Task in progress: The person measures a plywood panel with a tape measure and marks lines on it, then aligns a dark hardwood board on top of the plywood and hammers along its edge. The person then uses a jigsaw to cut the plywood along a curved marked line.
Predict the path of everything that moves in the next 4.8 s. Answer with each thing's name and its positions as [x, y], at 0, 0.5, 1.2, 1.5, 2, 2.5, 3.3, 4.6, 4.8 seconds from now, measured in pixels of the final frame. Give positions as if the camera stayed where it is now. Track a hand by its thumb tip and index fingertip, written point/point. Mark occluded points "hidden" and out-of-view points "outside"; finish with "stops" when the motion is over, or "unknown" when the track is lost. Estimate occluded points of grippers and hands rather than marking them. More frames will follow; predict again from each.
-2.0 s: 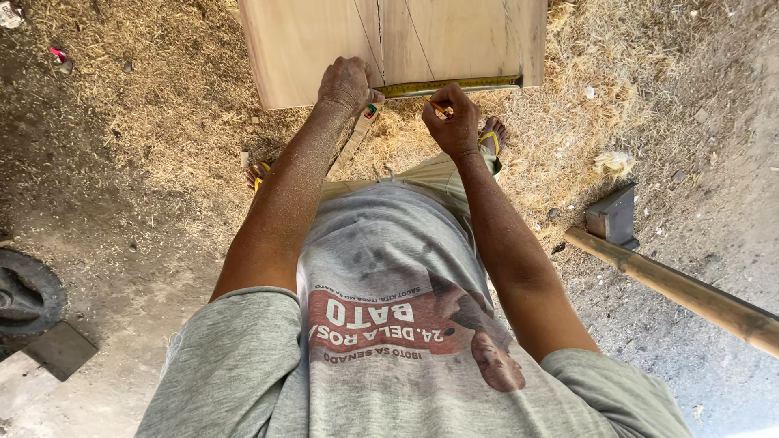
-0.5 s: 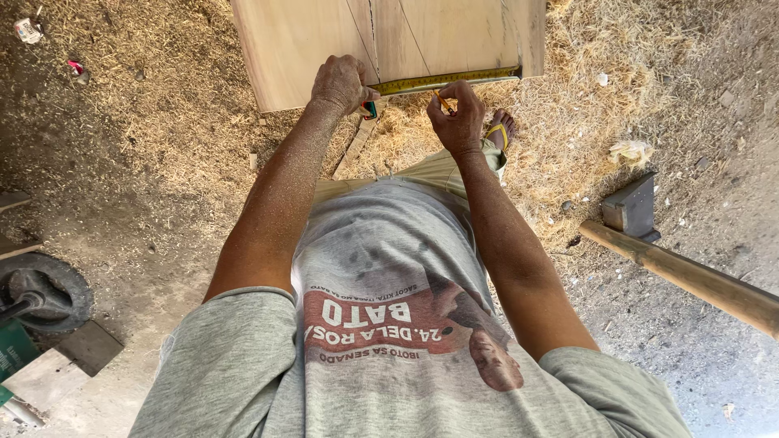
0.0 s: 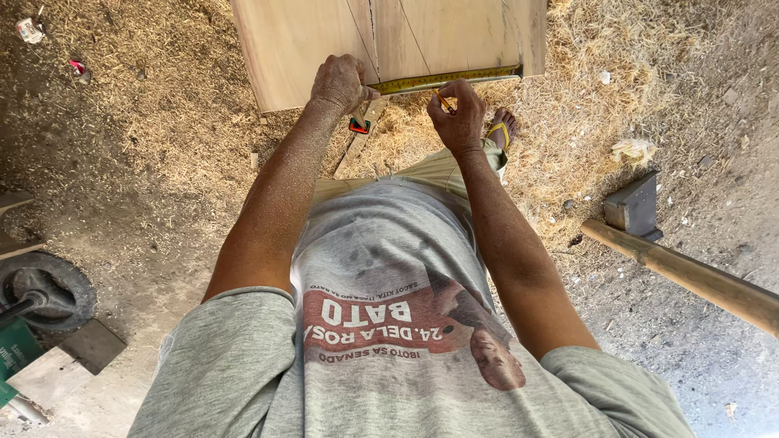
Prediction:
teal and red tape measure with yellow blade: [360, 123] [367, 111] [364, 122] [359, 122] [368, 105] [378, 85] [478, 131] outside outside
orange pencil: [446, 105] [442, 106] [447, 104] [451, 103] [446, 97] [456, 93] hidden hidden hidden
left hand: [383, 97]/[360, 92] [382, 101]/[360, 97] [383, 98]/[361, 93] [381, 97]/[361, 95] [381, 88]/[360, 89] [387, 81]/[376, 86] [510, 103]/[485, 84] outside outside
right hand: [437, 94]/[446, 96] [436, 97]/[445, 100] [437, 97]/[445, 99] [438, 95]/[446, 97] [436, 93]/[446, 93] [467, 78]/[466, 83] [550, 100]/[541, 103] outside outside

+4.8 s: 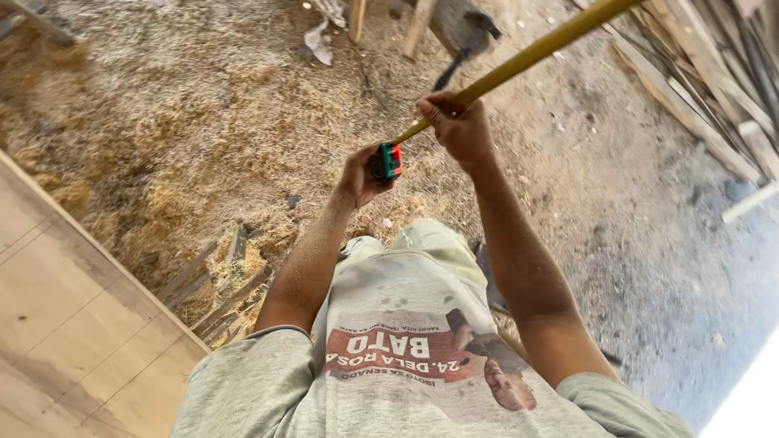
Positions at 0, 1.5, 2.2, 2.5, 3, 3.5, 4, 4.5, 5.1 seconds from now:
teal and red tape measure with yellow blade: [386, 162] outside outside outside stops
left hand: [376, 142]/[390, 151] outside outside outside outside outside outside outside outside
right hand: [423, 104]/[420, 104] outside outside outside outside outside outside outside outside

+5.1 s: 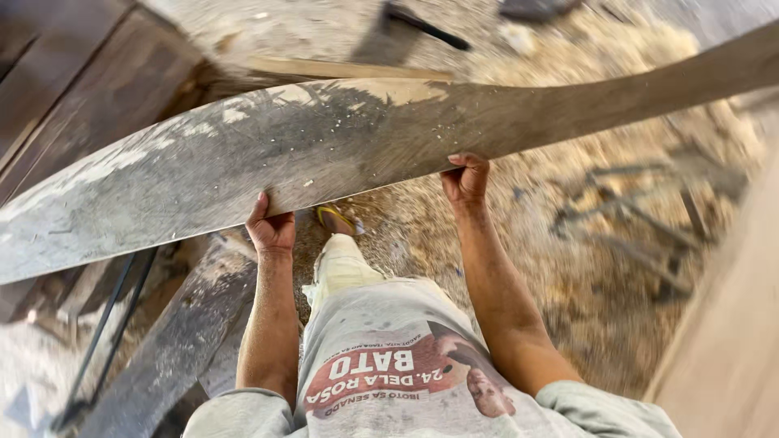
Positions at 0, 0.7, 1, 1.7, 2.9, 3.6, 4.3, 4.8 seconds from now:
long dark curved wooden board: [347, 140] [515, 245] [570, 304] [711, 381] [720, 358] outside stops
left hand: [260, 191]/[261, 183] [453, 217]/[454, 210] [528, 274]/[534, 266] [662, 370]/[657, 357] [690, 331]/[676, 325] [672, 368]/[663, 365] [530, 237]/[524, 240] [425, 206]/[427, 211]
right hand: [455, 156]/[464, 154] [564, 398]/[580, 394] outside outside outside/[611, 437] [655, 424]/[636, 411] [555, 255]/[547, 253] [452, 185]/[447, 185]

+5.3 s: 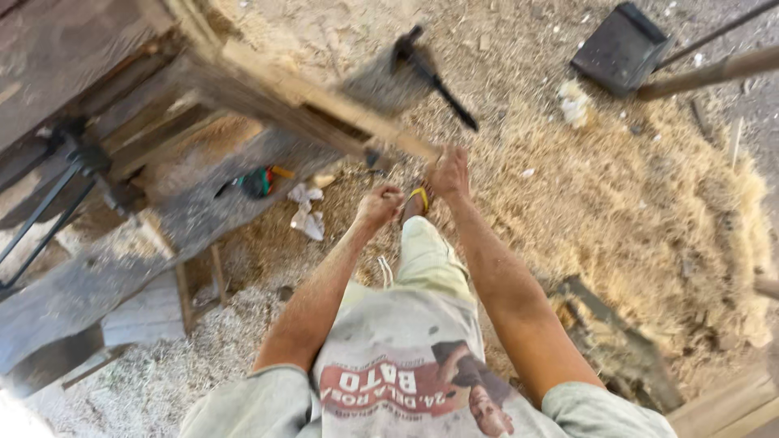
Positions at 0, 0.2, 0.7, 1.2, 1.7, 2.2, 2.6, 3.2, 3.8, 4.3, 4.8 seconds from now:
black claw hammer: [435, 80] [435, 80] [448, 82] [623, 294] outside outside outside outside outside outside outside
left hand: [405, 193]/[405, 190] [421, 166]/[417, 167] [431, 151]/[429, 153] [507, 266]/[504, 264] outside outside outside outside outside outside outside
right hand: [425, 157]/[444, 134] [450, 131]/[470, 90] [453, 121]/[457, 132] [568, 288]/[575, 292] outside outside outside outside outside outside outside

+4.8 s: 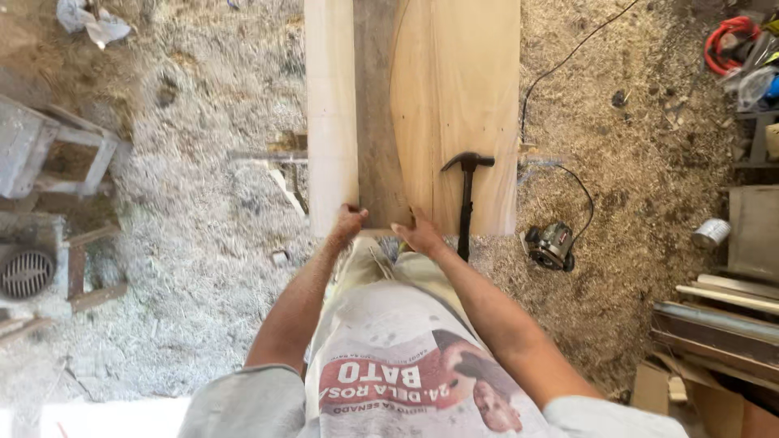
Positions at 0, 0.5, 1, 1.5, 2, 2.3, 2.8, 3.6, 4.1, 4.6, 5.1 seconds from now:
long dark curved wooden board: [375, 91] [349, 157] [331, 166] [329, 150] [332, 112] [333, 110] [333, 123] [326, 115] [336, 103] [335, 125] [338, 157]
left hand: [370, 204]/[361, 203] [339, 210]/[328, 210] [319, 205]/[311, 204] [325, 210]/[318, 207] [326, 213]/[319, 212] [326, 215]/[321, 216] [327, 215]/[321, 217] [319, 213]/[310, 212] [336, 219]/[315, 215] [344, 240]/[329, 193] [349, 232]/[328, 184]
right hand: [393, 223]/[407, 201] [370, 236]/[377, 215] [374, 242]/[366, 213] [361, 243]/[362, 212] [359, 236]/[361, 207] [362, 235]/[362, 209] [363, 234]/[365, 211] [351, 235]/[357, 208] [361, 238]/[364, 212] [362, 239]/[365, 213] [388, 225]/[369, 207]

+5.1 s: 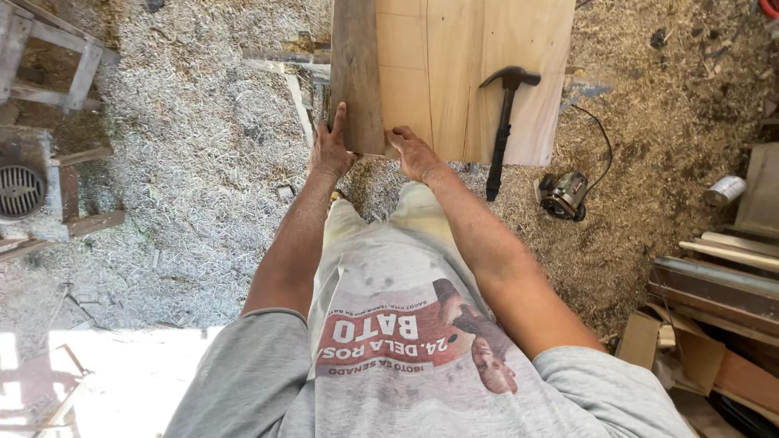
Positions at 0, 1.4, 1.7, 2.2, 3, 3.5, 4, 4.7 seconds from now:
long dark curved wooden board: [355, 63] [353, 74] outside stops
black claw hammer: [503, 130] [503, 130] [503, 130] [510, 123] outside outside outside outside
left hand: [360, 158]/[342, 99] [360, 142]/[322, 121] [372, 133]/[336, 95] [483, 122]/[477, 107] outside outside outside outside
right hand: [403, 152]/[384, 130] [395, 171]/[381, 139] [426, 154]/[441, 125] [489, 139]/[509, 125] outside outside outside outside

